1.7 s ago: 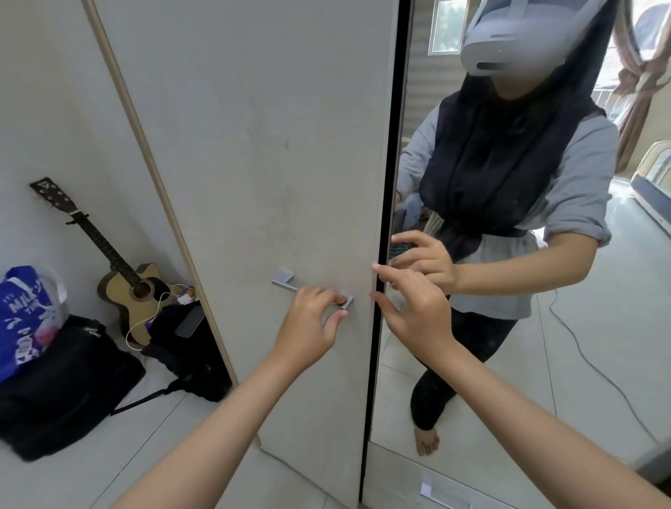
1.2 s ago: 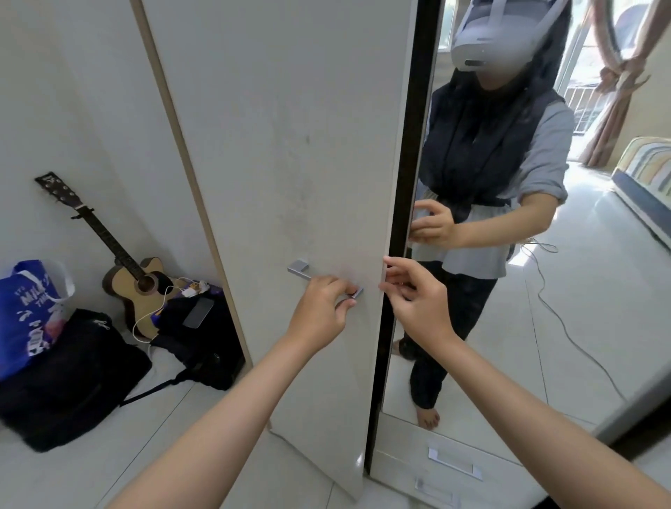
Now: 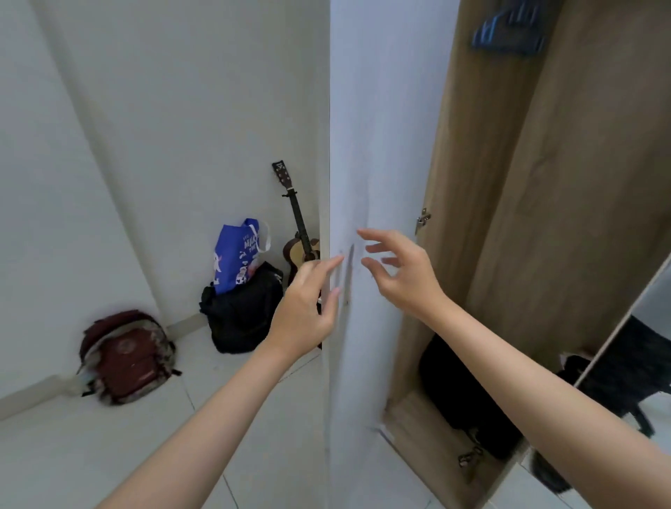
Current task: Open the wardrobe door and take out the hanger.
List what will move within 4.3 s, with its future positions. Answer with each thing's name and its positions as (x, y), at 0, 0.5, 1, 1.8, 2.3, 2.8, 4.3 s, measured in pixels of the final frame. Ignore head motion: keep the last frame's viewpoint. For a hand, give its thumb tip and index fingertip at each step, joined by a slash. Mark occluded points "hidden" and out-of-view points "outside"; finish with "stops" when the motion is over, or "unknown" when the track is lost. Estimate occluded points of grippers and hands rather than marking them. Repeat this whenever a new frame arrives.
white wardrobe door: (377, 210) (363, 158) (349, 139) (345, 135) outside stops
blue plastic hanger: (514, 32) (514, 32) (514, 32) (514, 32) (514, 32) (514, 32) outside
left hand: (338, 287)/(341, 253) (293, 192)/(289, 134) (266, 178)/(256, 126) (279, 165)/(273, 126) (428, 93)/(426, 57) (491, 40)/outside (480, 31)/(488, 12)
right hand: (363, 260)/(358, 229) (304, 203)/(309, 116) (292, 188)/(287, 125) (312, 154)/(310, 113) (441, 75)/(465, 37) (484, 54)/(515, 4) (491, 46)/outside

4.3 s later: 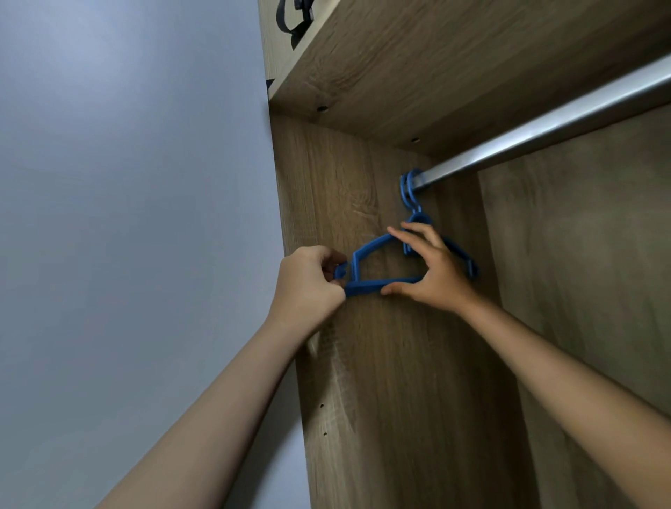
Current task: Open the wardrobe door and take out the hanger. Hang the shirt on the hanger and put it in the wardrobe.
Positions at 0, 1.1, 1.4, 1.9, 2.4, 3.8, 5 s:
blue plastic hanger: (415, 252) (402, 229) (373, 254) outside hidden hidden hidden
left hand: (341, 281)/(347, 255) (318, 268)/(322, 243) (206, 318)/(220, 288) unknown
right hand: (383, 288)/(388, 228) (371, 274)/(377, 211) (301, 318)/(321, 232) unknown

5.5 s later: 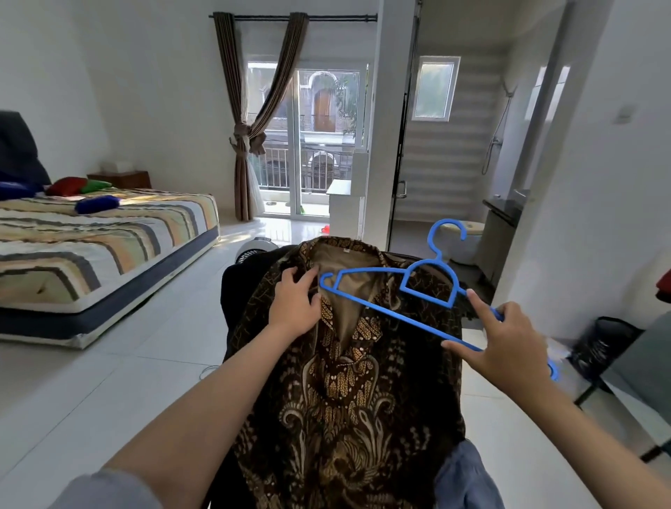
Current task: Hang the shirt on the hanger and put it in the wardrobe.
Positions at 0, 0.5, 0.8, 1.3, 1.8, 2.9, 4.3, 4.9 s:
blue plastic hanger: (428, 302) (429, 299) (429, 298) (411, 308) (442, 278) (426, 239) (397, 240) (448, 244)
brown batik shirt: (346, 388) (347, 386) (343, 400) (351, 437) (332, 447) (314, 423) (351, 418) (405, 441)
left hand: (318, 293)/(315, 267) (320, 277)/(323, 260) (321, 289)/(339, 265) (385, 287)/(406, 252) (427, 232)/(437, 188) (361, 200)/(430, 139) (332, 185)/(401, 154) (366, 201)/(418, 141)
right hand: (445, 341)/(468, 298) (450, 337)/(474, 292) (451, 340)/(478, 289) (433, 357)/(467, 288) (457, 337)/(512, 248) (421, 411)/(420, 366) (571, 343)/(584, 267) (534, 352)/(518, 308)

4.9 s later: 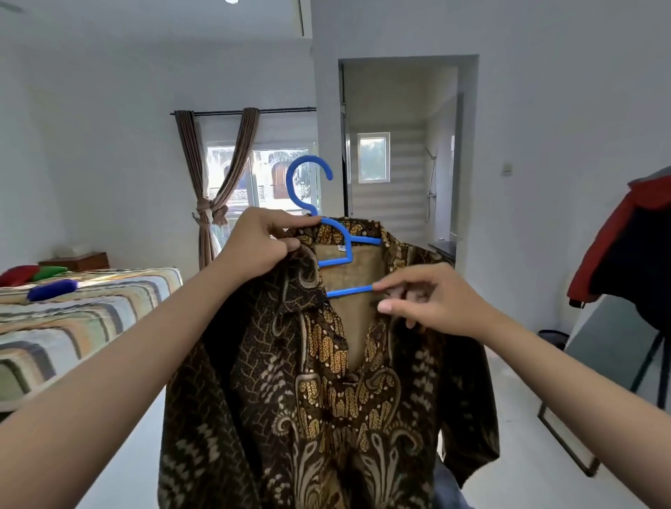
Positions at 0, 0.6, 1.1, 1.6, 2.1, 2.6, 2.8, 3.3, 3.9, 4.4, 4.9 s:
blue plastic hanger: (335, 260) (317, 280) (279, 289) (280, 329) hidden hidden hidden hidden hidden hidden hidden
brown batik shirt: (330, 378) (323, 397) (315, 414) (331, 465) hidden hidden hidden hidden hidden hidden hidden
left hand: (293, 244)/(315, 212) (287, 259)/(302, 223) (245, 284)/(257, 257) (258, 284)/(260, 262) outside unknown
right hand: (380, 306)/(372, 287) (341, 264)/(332, 256) (346, 265)/(335, 249) (405, 274)/(393, 257) unknown

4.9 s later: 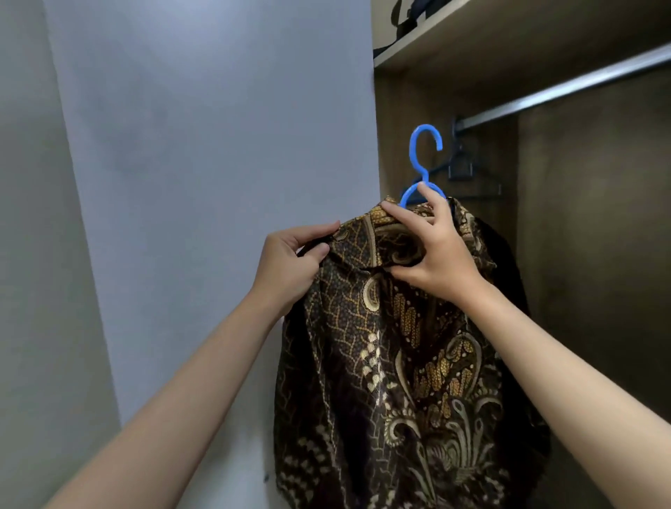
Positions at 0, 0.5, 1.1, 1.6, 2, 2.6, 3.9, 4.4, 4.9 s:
blue plastic hanger: (423, 202) (455, 185) (484, 157) (494, 138) (532, 117) (608, 125) (613, 147) stops
blue plastic hanger: (461, 176) (461, 176) (461, 176) (461, 176) (461, 176) (461, 176) (451, 176) (450, 174) (456, 163)
brown batik shirt: (404, 362) (403, 322) (427, 299) (454, 276) (475, 252) (535, 251) (548, 229) stops
left hand: (328, 244)/(339, 218) (367, 214)/(379, 196) (385, 204)/(395, 183) (413, 201)/(414, 168) (455, 174)/(456, 143) (503, 190)/(506, 162) (406, 200)/(415, 178) (410, 200)/(418, 179) (418, 189)/(419, 171)
right hand: (389, 267)/(386, 200) (421, 249)/(429, 180) (431, 219)/(455, 151) (450, 201)/(471, 135) (488, 181)/(516, 119) (544, 181)/(581, 121) (433, 186)/(443, 162) (433, 202)/(442, 160) (436, 191)/(446, 146)

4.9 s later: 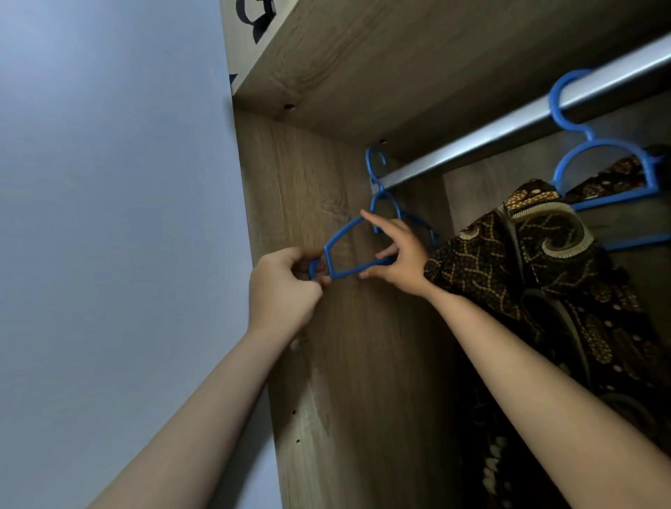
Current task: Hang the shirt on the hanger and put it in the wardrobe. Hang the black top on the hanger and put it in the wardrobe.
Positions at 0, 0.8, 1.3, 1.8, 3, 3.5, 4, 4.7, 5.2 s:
blue plastic hanger: (381, 231) (186, 286) hidden hidden hidden hidden hidden hidden hidden
left hand: (326, 274)/(324, 246) outside unknown
right hand: (359, 272)/(363, 209) (171, 353)/(203, 230) unknown

